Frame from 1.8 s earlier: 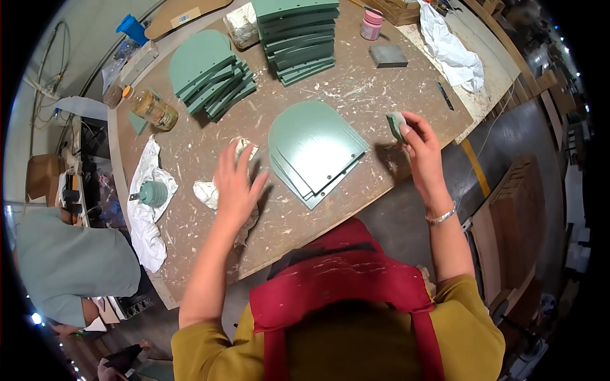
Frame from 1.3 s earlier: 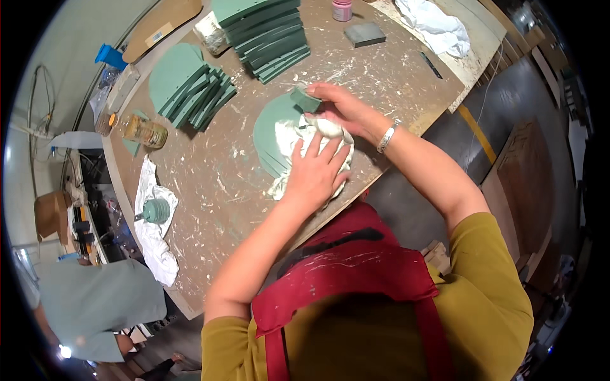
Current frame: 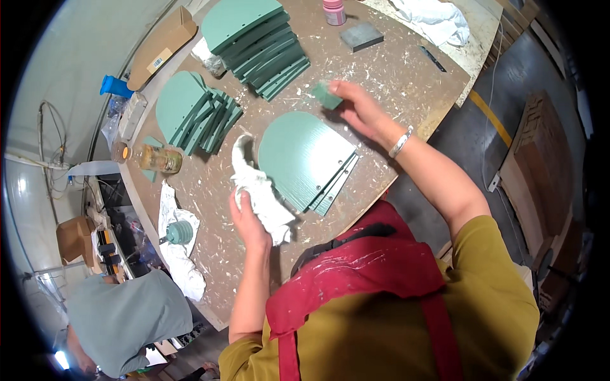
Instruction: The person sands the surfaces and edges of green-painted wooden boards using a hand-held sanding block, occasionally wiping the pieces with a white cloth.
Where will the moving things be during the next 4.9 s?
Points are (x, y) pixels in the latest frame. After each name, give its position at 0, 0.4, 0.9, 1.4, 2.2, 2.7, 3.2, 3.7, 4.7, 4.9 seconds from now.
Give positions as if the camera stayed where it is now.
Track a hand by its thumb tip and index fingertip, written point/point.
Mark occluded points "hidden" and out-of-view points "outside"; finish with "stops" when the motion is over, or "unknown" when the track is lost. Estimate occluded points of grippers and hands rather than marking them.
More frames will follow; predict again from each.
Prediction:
small green sanding block: (326, 95) (293, 118) (281, 194) (284, 208) (276, 210) (276, 208) (336, 125) (353, 123) (331, 99) (323, 103)
stained white wiping cloth: (259, 192) (282, 177) (246, 187) (298, 130) (325, 152) (255, 139) (236, 188) stops
green arched wooden board: (305, 158) (305, 158) (305, 158) (305, 158) (305, 158) (305, 158) (305, 158) (292, 162) (293, 145) (287, 147)
left hand: (244, 192)/(244, 183) (287, 190)/(280, 178) (225, 194)/(219, 182) (301, 130)/(297, 113) (341, 173)/(352, 154) (247, 130)/(242, 123) (279, 187)/(269, 199) (268, 190)/(272, 200) (274, 179)/(260, 167) (311, 179)/(295, 159)
right hand: (332, 88)/(325, 86) (299, 111)/(293, 109) (284, 194)/(276, 190) (285, 219)/(274, 206) (276, 222)/(269, 210) (276, 218)/(270, 204) (343, 123)/(333, 115) (363, 115)/(352, 112) (341, 94)/(332, 92) (330, 96)/(322, 95)

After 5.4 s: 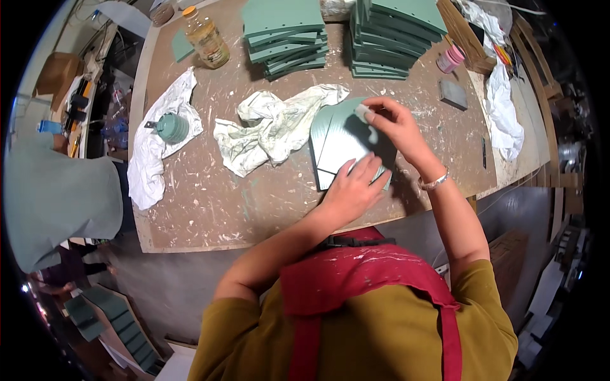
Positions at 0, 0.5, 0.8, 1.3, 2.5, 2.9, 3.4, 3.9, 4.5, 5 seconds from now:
small green sanding block: (365, 114) (331, 113) (398, 114) (389, 109) (321, 183) (334, 112) (344, 100) (364, 98) (341, 107) (389, 104)
green arched wooden board: (351, 143) (354, 147) (361, 146) (367, 148) (362, 136) (356, 152) (356, 148) (356, 147) (355, 156) (367, 147)
left hand: (378, 195)/(389, 172) (377, 193)/(388, 171) (336, 164)/(315, 137) (369, 173)/(365, 144) (402, 187)/(396, 153) (399, 194)/(397, 156) (397, 193)/(395, 156) (397, 191)/(394, 156) (365, 174)/(366, 146) (365, 174)/(369, 145)
right hand: (368, 117)/(362, 107) (336, 117)/(330, 104) (404, 112)/(400, 102) (394, 110)/(391, 101) (336, 189)/(323, 184) (344, 117)/(333, 113) (348, 106)/(345, 100) (362, 103)/(362, 98) (343, 110)/(345, 105) (386, 106)/(389, 100)

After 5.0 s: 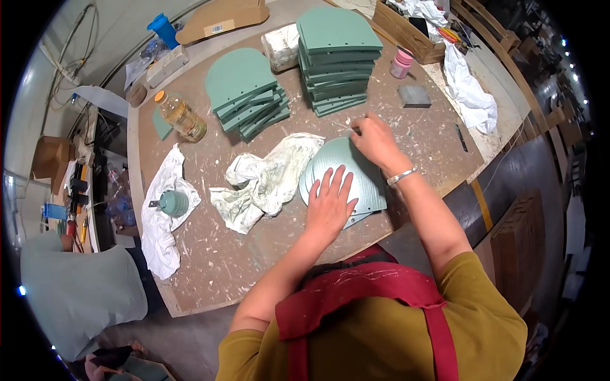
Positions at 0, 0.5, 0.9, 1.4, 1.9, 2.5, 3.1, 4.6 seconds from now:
small green sanding block: (356, 130) (380, 149) (357, 122) (353, 137) (350, 134) (368, 148) (380, 171) (372, 137)
left hand: (353, 201)/(349, 174) (352, 200)/(348, 174) (349, 185)/(341, 163) (346, 189)/(339, 164) (349, 189)/(344, 165) unknown
right hand: (354, 134)/(355, 127) (381, 151)/(384, 145) (361, 128)/(353, 114) (357, 138)/(340, 132) (361, 136)/(344, 130) (376, 153)/(365, 141) (389, 174)/(378, 160) (377, 143)/(370, 128)

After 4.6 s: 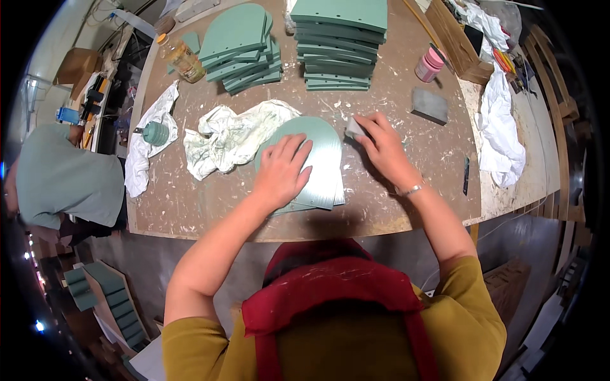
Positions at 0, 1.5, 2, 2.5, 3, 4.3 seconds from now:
small green sanding block: (354, 130) (327, 116) (344, 103) (326, 114) (370, 102) (266, 188)
stained white wiping cloth: (233, 137) (233, 137) (233, 137) (233, 137) (233, 137) (332, 133)
green arched wooden board: (307, 162) (312, 162) (311, 162) (316, 158) (319, 168) (319, 168)
left hand: (307, 171)/(308, 143) (313, 171)/(313, 144) (311, 169)/(312, 143) (333, 190)/(343, 168) (292, 137)/(300, 121) (332, 137)/(338, 126)
right hand: (358, 139)/(356, 120) (330, 119)/(334, 107) (344, 108)/(348, 97) (324, 118)/(328, 107) (372, 113)/(375, 95) (260, 197)/(263, 181)

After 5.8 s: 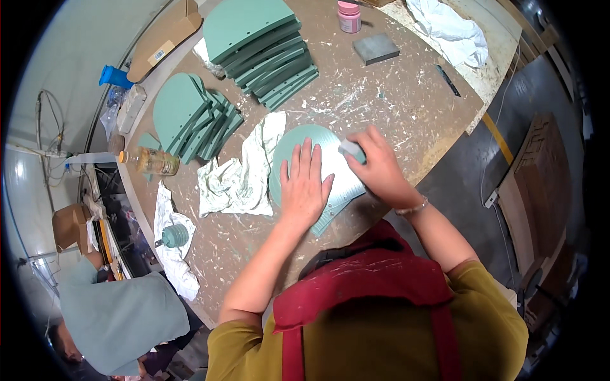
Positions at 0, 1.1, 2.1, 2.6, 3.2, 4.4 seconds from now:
small green sanding block: (352, 151) (354, 152) (355, 151) (358, 138) (306, 224) (328, 146)
stained white wiping cloth: (243, 174) (243, 174) (243, 174) (243, 174) (310, 164) (279, 185)
left hand: (329, 178)/(315, 147) (332, 173)/(318, 145) (333, 175)/(318, 146) (344, 194)/(336, 169) (324, 153)/(316, 144) (293, 186)/(282, 167)
right hand: (351, 160)/(351, 143) (364, 157)/(353, 142) (367, 157)/(355, 144) (363, 146)/(356, 128) (309, 234)/(294, 222) (338, 141)/(321, 132)

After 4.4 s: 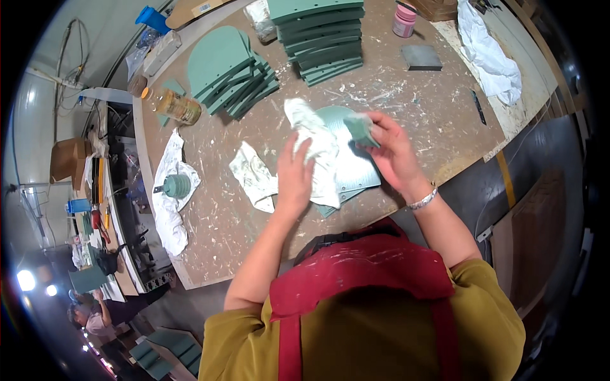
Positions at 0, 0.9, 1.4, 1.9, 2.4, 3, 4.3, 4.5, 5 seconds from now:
small green sanding block: (361, 130) (343, 172) (334, 117) (397, 118) (401, 134) (385, 137) (267, 164) (234, 187) (194, 186)
stained white wiping cloth: (300, 157) (277, 135) (292, 174) (264, 190) (260, 201) stops
green arched wooden board: (347, 157) (347, 157) (347, 157) (347, 157) (323, 149) (212, 57) (210, 61) stops
left hand: (312, 162)/(307, 141) (306, 105)/(297, 101) (320, 197)/(326, 171) (265, 180)/(245, 158) (292, 169)/(295, 179) (178, 85)/(196, 87) (156, 210)/(158, 208) (150, 192)/(150, 191) (170, 179)/(170, 182)
right hand: (373, 128)/(358, 116) (349, 173)/(337, 162) (343, 110)/(332, 104) (411, 118)/(401, 108) (414, 133)/(406, 123) (398, 131)/(385, 122) (272, 152)/(259, 160) (235, 179)/(229, 175) (200, 192)/(192, 180)

